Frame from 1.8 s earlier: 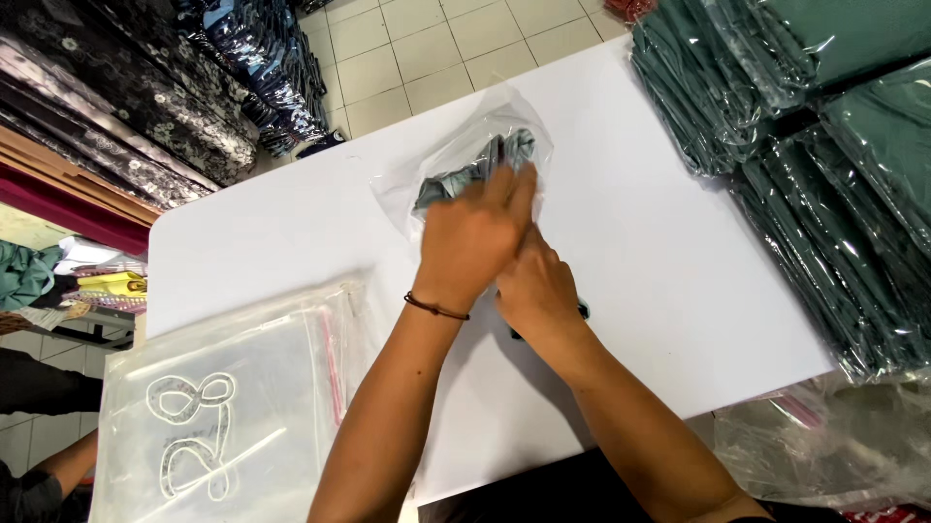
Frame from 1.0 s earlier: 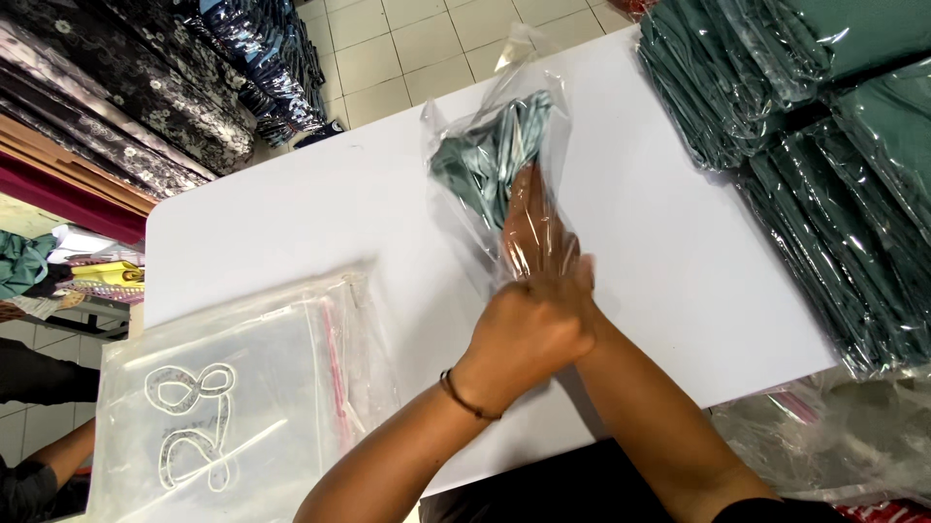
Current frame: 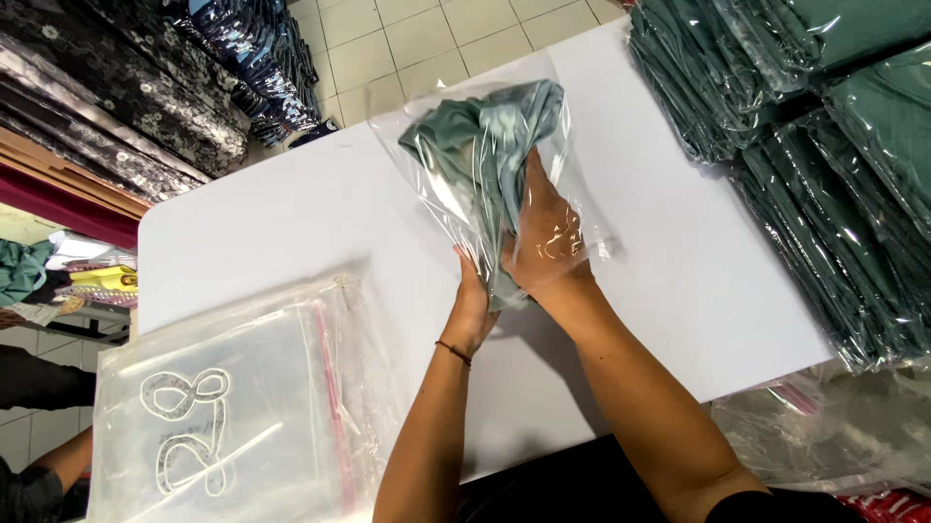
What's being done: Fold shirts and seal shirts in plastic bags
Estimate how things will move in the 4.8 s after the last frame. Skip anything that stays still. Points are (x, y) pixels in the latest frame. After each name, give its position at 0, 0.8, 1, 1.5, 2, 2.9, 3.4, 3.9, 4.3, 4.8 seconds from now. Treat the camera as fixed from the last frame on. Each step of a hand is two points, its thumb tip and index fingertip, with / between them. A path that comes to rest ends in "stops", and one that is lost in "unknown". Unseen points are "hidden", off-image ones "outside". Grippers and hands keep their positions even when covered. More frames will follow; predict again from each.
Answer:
green shirt with patterned panel: (490, 174) (504, 166) (506, 163) (482, 151) (482, 171) (487, 188) (510, 191) (507, 192) (504, 199) (501, 208)
clear plastic bag: (495, 182) (517, 181) (517, 188) (500, 178) (496, 196) (497, 182) (513, 191) (510, 194) (504, 199) (506, 208)
left hand: (450, 240)/(510, 239) (607, 311)/(606, 333) (595, 341)/(592, 351) (466, 203)/(514, 212) (551, 305)/(460, 225) (549, 229)/(579, 190) (568, 228)/(596, 202) (569, 228)/(581, 210) (548, 233)/(555, 222) (587, 234)/(597, 220)
right hand: (513, 233)/(534, 142) (526, 205)/(527, 149) (540, 207)/(531, 142) (511, 207)/(525, 118) (511, 203)/(513, 154) (500, 212)/(529, 134) (497, 201)/(505, 148) (462, 204)/(441, 171) (428, 237)/(424, 216) (499, 218)/(516, 161)

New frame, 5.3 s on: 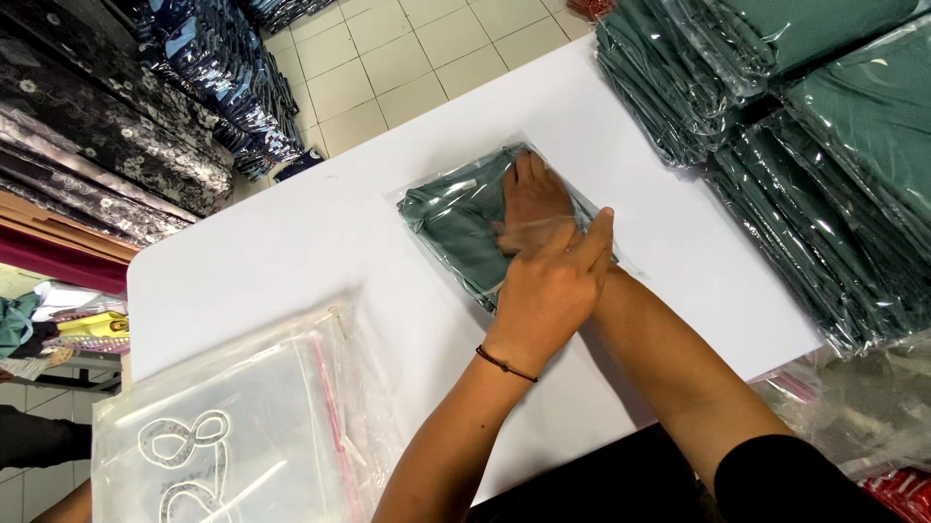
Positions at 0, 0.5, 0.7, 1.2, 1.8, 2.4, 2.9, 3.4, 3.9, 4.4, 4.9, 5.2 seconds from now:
green shirt with patterned panel: (495, 225) (492, 226) (489, 231) (488, 228) (511, 236) (500, 237) (498, 238) (495, 236) (497, 238) (458, 237) (458, 227) (457, 223)
clear plastic bag: (500, 225) (497, 226) (495, 231) (495, 235) (515, 244) (507, 254) (509, 256) (505, 254) (507, 256) (470, 255) (468, 243) (468, 239)
left hand: (591, 243)/(605, 224) (593, 250)/(605, 229) (587, 260)/(595, 253) (559, 263)/(566, 248) (571, 295)/(579, 294) (373, 224)/(380, 229) (381, 220)/(395, 236) (378, 219)/(395, 234) (390, 219)/(399, 235) (353, 218)/(358, 230) (405, 267)/(408, 292) (405, 272)/(405, 289)
right hand: (492, 230)/(513, 172) (490, 221)/(509, 176) (476, 208)/(507, 149) (425, 245)/(414, 230) (434, 240)/(431, 222) (418, 253)/(407, 222) (421, 280)/(394, 232) (423, 279)/(405, 240) (420, 283)/(396, 236) (462, 266)/(472, 206) (459, 271)/(470, 228) (464, 308)/(438, 259)

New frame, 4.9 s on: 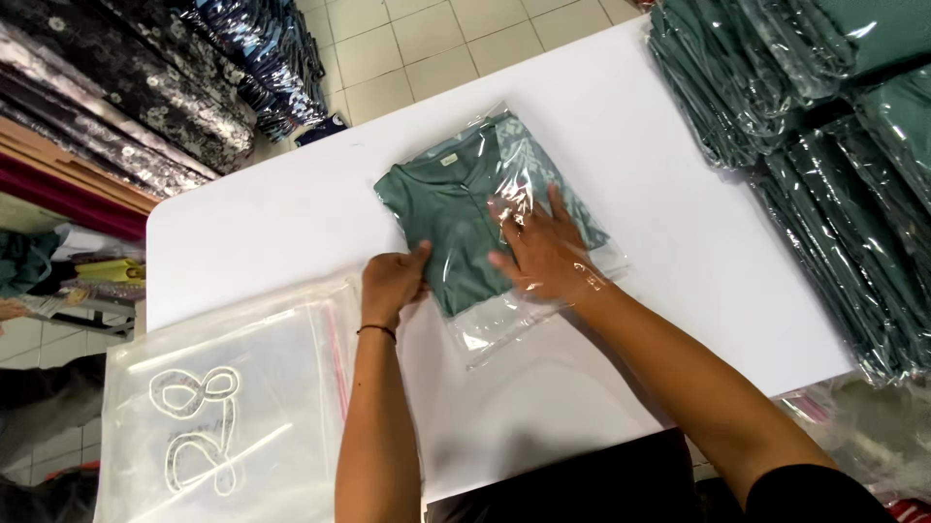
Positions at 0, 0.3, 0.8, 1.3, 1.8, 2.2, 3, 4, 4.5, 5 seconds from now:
green shirt with patterned panel: (487, 211) (487, 207) (481, 206) (478, 205) (443, 92) (503, 220) (498, 240) (495, 237) (480, 222) (482, 220)
clear plastic bag: (495, 228) (495, 224) (488, 222) (484, 221) (447, 116) (507, 239) (502, 255) (501, 256) (485, 234) (484, 233)
left hand: (427, 247)/(427, 272) (427, 252)/(424, 269) (436, 272)/(440, 284) (431, 248)/(424, 257) (438, 146)/(435, 142) (466, 236)/(430, 217) (476, 211)/(469, 178) (469, 231)/(439, 212) (495, 329)/(465, 262) (496, 295)/(501, 295)
right hand: (484, 257)/(498, 213) (485, 295)/(463, 242) (486, 263)/(493, 193) (520, 338)/(512, 276) (531, 134)/(483, 142) (553, 218)/(592, 177) (484, 197)/(485, 154) (518, 204)/(527, 180) (521, 259)/(532, 216) (534, 342)/(488, 326)

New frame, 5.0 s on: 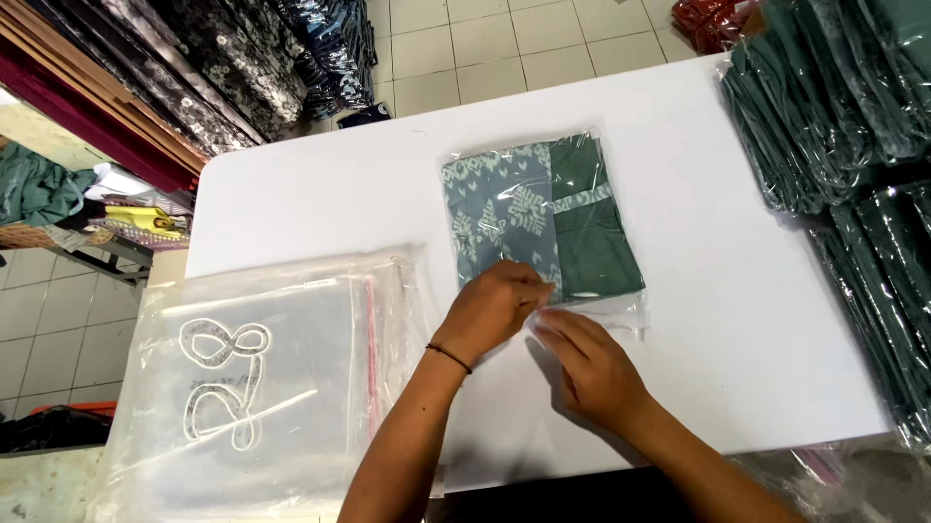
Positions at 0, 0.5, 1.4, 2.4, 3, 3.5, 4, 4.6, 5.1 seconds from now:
green shirt with patterned panel: (541, 222) (538, 221) (514, 213) (494, 208) (539, 210) (582, 198) (578, 198) (563, 210) (568, 209)
clear plastic bag: (543, 235) (541, 242) (520, 230) (504, 226) (545, 230) (585, 215) (579, 216) (563, 229) (568, 229)
left hand: (542, 298)/(547, 300) (539, 286)/(542, 282) (579, 348)/(548, 306) (571, 355)/(530, 301) (582, 286)/(587, 289) (594, 301)/(601, 303) (503, 245)/(486, 242) (501, 264)/(472, 244) (548, 188)/(536, 164)
right hand: (577, 349)/(535, 326) (536, 301)/(530, 254) (482, 264)/(484, 214) (484, 252)/(496, 195) (547, 256)/(580, 200) (537, 226)/(552, 182) (570, 298)/(593, 241) (570, 165)/(583, 125) (552, 192)/(569, 146)

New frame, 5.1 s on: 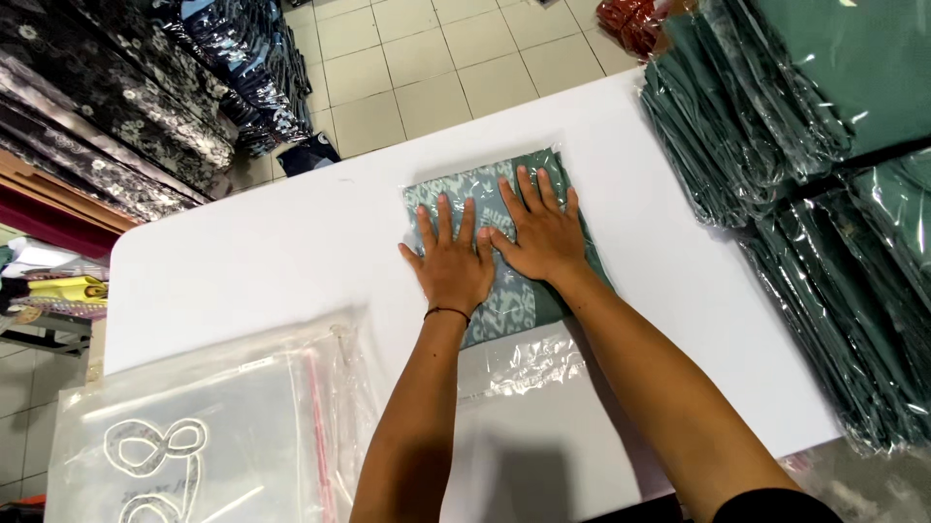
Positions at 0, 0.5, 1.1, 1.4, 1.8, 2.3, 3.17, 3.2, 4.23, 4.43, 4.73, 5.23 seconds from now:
thin adhesive backing strip: hidden hidden (530, 464) (530, 464) (534, 440) (574, 408) (740, 337) (757, 334) hidden hidden hidden hidden
left hand: (484, 231)/(470, 206) (437, 242)/(422, 226) (444, 362)/(446, 361) (448, 373)/(448, 369) (444, 371)/(449, 368) (445, 371)/(446, 370) (434, 382)/(445, 385) (434, 382)/(445, 385) (429, 372)/(434, 354) (435, 374)/(444, 359) (426, 380)/(450, 363) (450, 375)/(455, 369)
right hand: (489, 233)/(501, 183) (525, 206)/(535, 175) (512, 280)/(511, 233) (479, 328)/(469, 318) (453, 383)/(454, 390) (466, 390)/(474, 387) (908, 331)/(904, 352) outside (770, 487)/(754, 480) outside outside (642, 311)/(618, 299)

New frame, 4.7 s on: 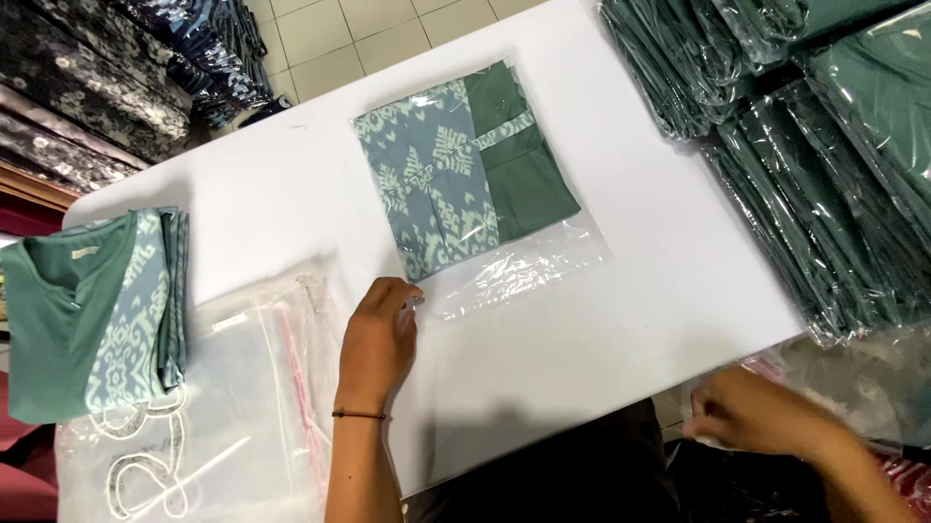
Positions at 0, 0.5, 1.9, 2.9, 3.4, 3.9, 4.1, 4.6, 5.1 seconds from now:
green shirt with patterned panel: (464, 167) (464, 167) (458, 162) (462, 177) (468, 181) (469, 182) (466, 194) (458, 229) (462, 218)
clear plastic bag: (473, 186) (475, 186) (460, 167) (462, 177) (468, 181) (469, 182) (466, 194) (458, 229) (462, 218)
left hand: (398, 316)/(421, 297) (422, 309)/(427, 303) (362, 249)/(373, 255) (373, 244)/(385, 257) (385, 250)/(390, 263) (394, 253)/(391, 264) (401, 275)/(400, 288) (429, 184)/(413, 154) (436, 189)/(419, 161)
right hand: (688, 436)/(695, 439) (611, 230)/(587, 219) (580, 181)/(579, 185) (569, 193)/(568, 206) (570, 209)/(577, 214) (568, 211)/(566, 210) (571, 226)/(566, 220) (452, 173)/(455, 122) (441, 186)/(448, 139)

